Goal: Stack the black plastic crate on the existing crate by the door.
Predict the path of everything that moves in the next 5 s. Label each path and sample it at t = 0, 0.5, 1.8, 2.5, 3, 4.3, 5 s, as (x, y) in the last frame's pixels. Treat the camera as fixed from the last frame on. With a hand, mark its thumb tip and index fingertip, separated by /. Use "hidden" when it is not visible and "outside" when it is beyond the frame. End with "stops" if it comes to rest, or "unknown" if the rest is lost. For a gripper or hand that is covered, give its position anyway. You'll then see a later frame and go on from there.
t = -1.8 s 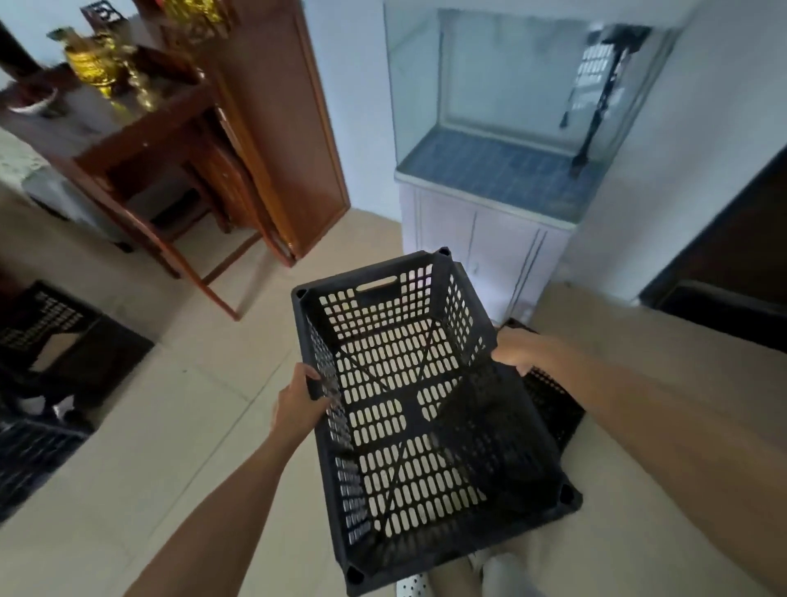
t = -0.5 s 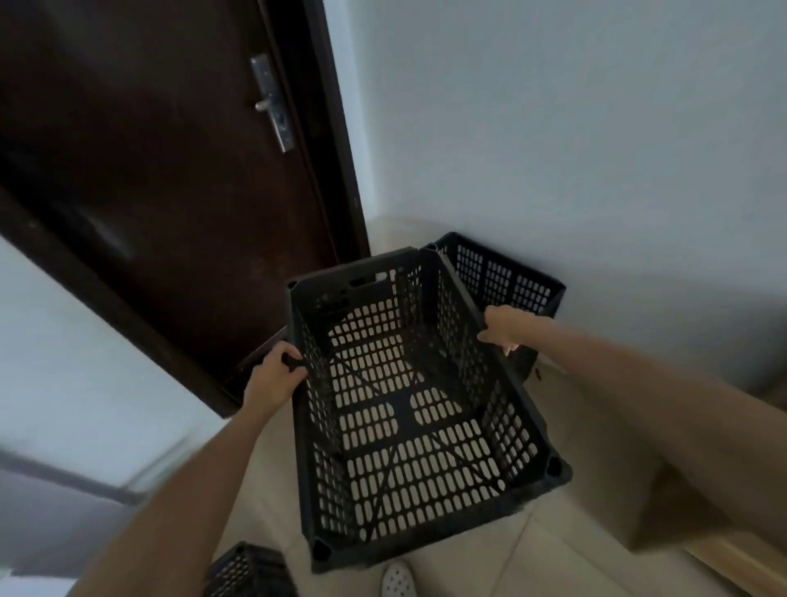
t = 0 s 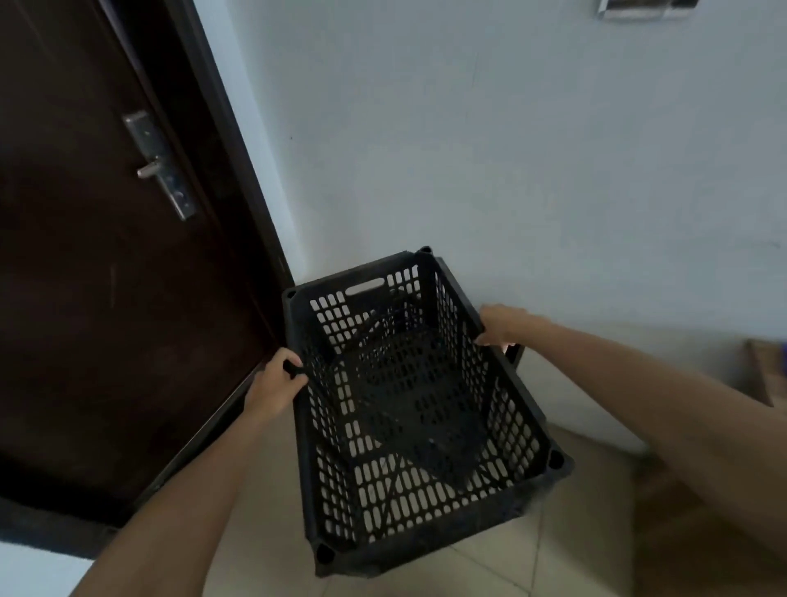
black plastic crate: (412, 412) (412, 356) (447, 311) (445, 310) stops
left hand: (304, 377)/(300, 370) (319, 327)/(316, 320) (397, 310)/(389, 303) (401, 309)/(397, 304) (429, 302)/(426, 305) (495, 331)/(482, 349) (451, 328)/(448, 320)
right hand: (478, 341)/(489, 333) (455, 287)/(469, 283) (464, 244)/(462, 240) (466, 240)/(461, 232) (495, 281)/(485, 269) (500, 319)/(497, 321) (479, 301)/(465, 272)

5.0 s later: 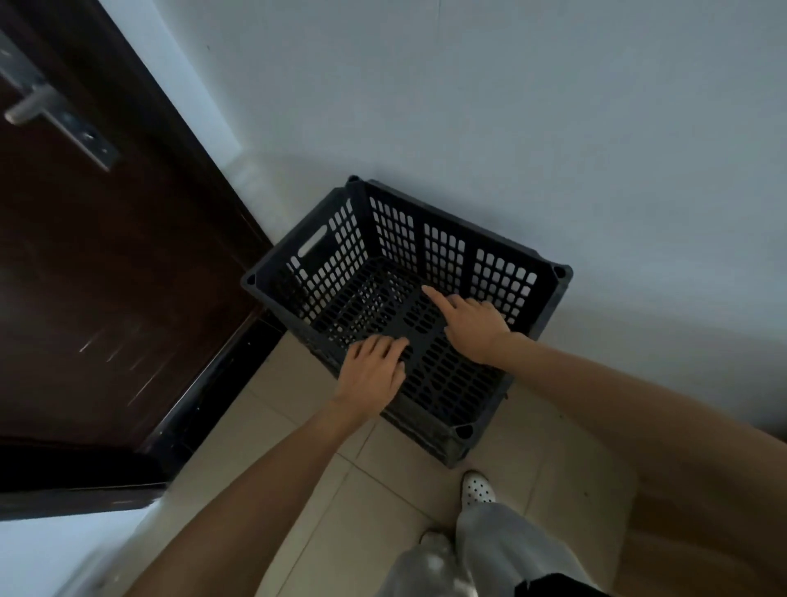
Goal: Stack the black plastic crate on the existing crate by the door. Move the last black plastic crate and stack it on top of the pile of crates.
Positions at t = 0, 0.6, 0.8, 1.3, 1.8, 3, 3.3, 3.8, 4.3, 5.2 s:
left hand: (400, 363)/(402, 345) (290, 267)/(276, 227) (295, 262)/(286, 222) (303, 254)/(294, 208) (321, 235)/(331, 187) (394, 231)/(428, 195) (351, 214)/(373, 181) (227, 252)/(234, 223) (98, 490)/(97, 466) outside
right hand: (445, 324)/(428, 280) (334, 246)/(317, 199) (319, 236)/(301, 194) (317, 253)/(311, 201) (401, 230)/(407, 193) (462, 254)/(471, 215) (417, 220)/(424, 192) (296, 220)/(291, 211) (173, 376)/(155, 365) outside

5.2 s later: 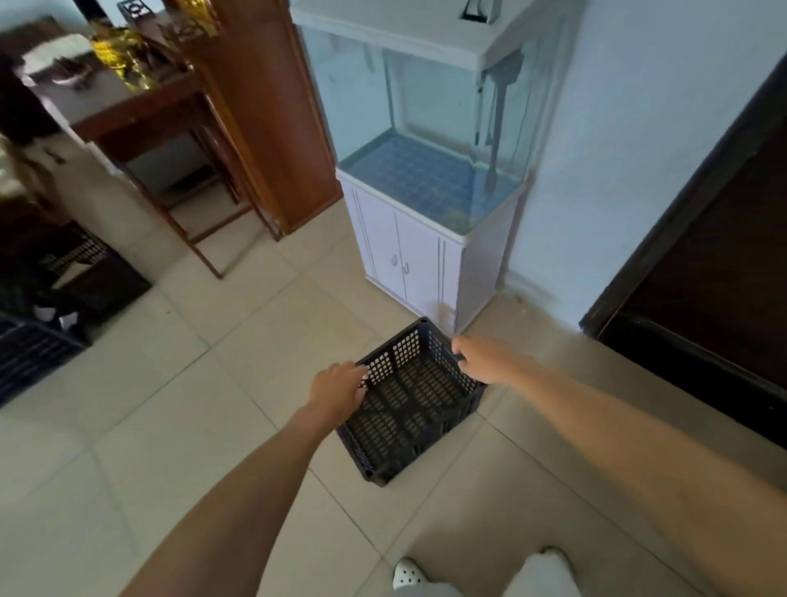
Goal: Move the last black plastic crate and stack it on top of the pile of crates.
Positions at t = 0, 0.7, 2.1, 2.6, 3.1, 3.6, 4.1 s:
black plastic crate: (409, 401) (409, 401) (403, 397) (401, 403) (416, 398) (449, 387) (575, 436)
left hand: (361, 387)/(365, 373) (324, 313)/(328, 307) (355, 370)/(367, 350) (366, 358)/(376, 351) (386, 329)/(398, 322) (434, 271)/(449, 268) (561, 234)/(573, 236)
right hand: (462, 357)/(459, 355) (414, 314)/(415, 317) (403, 431)/(427, 442) (416, 436)/(425, 436) (434, 448)/(439, 449) (467, 477)/(476, 481) outside

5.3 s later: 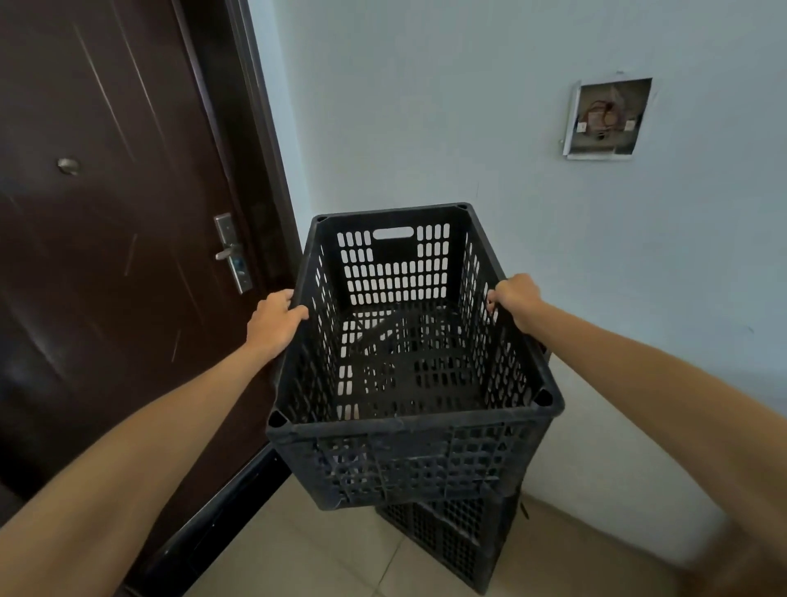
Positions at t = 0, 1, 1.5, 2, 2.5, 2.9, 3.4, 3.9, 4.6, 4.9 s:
black plastic crate: (408, 357) (432, 326) (456, 324) (457, 320) (455, 317) (451, 310) (445, 304) stops
left hand: (305, 312)/(313, 304) (377, 278)/(376, 274) (423, 278)/(411, 286) (456, 267)/(449, 300) (453, 270)/(452, 299) (470, 274)/(464, 297) (456, 288)/(460, 272) (465, 290)/(468, 276) (534, 284)/(533, 260) (531, 282)/(529, 259)
right hand: (496, 298)/(496, 297) (477, 251)/(480, 251) (490, 240)/(492, 242) (508, 247)/(505, 234) (520, 245)/(506, 227) (506, 253)/(497, 225) (488, 312)/(470, 273) (496, 313)/(484, 285) (524, 281)/(522, 275) (526, 278)/(524, 279)

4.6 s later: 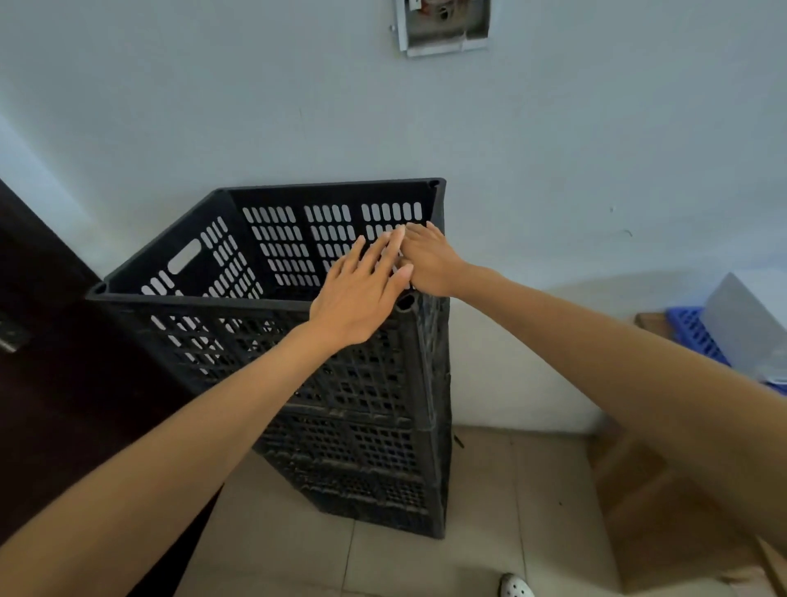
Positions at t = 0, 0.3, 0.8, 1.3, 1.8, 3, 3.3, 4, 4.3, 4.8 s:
left hand: (405, 271)/(396, 230) (400, 270)/(390, 231) (388, 223)/(378, 183) (379, 224)/(377, 176) (324, 226)/(325, 177) (226, 220)/(212, 181) (224, 219)/(209, 180) (178, 250)/(187, 227) (167, 274)/(168, 236) (165, 264)/(164, 231)
right hand: (394, 258)/(389, 246) (394, 257)/(393, 254) (414, 202)/(421, 172) (390, 216)/(388, 171) (376, 201)/(367, 162) (228, 216)/(216, 184) (228, 217)/(215, 185) (146, 220)/(135, 199) (112, 281)/(155, 263) (89, 305)/(157, 300)

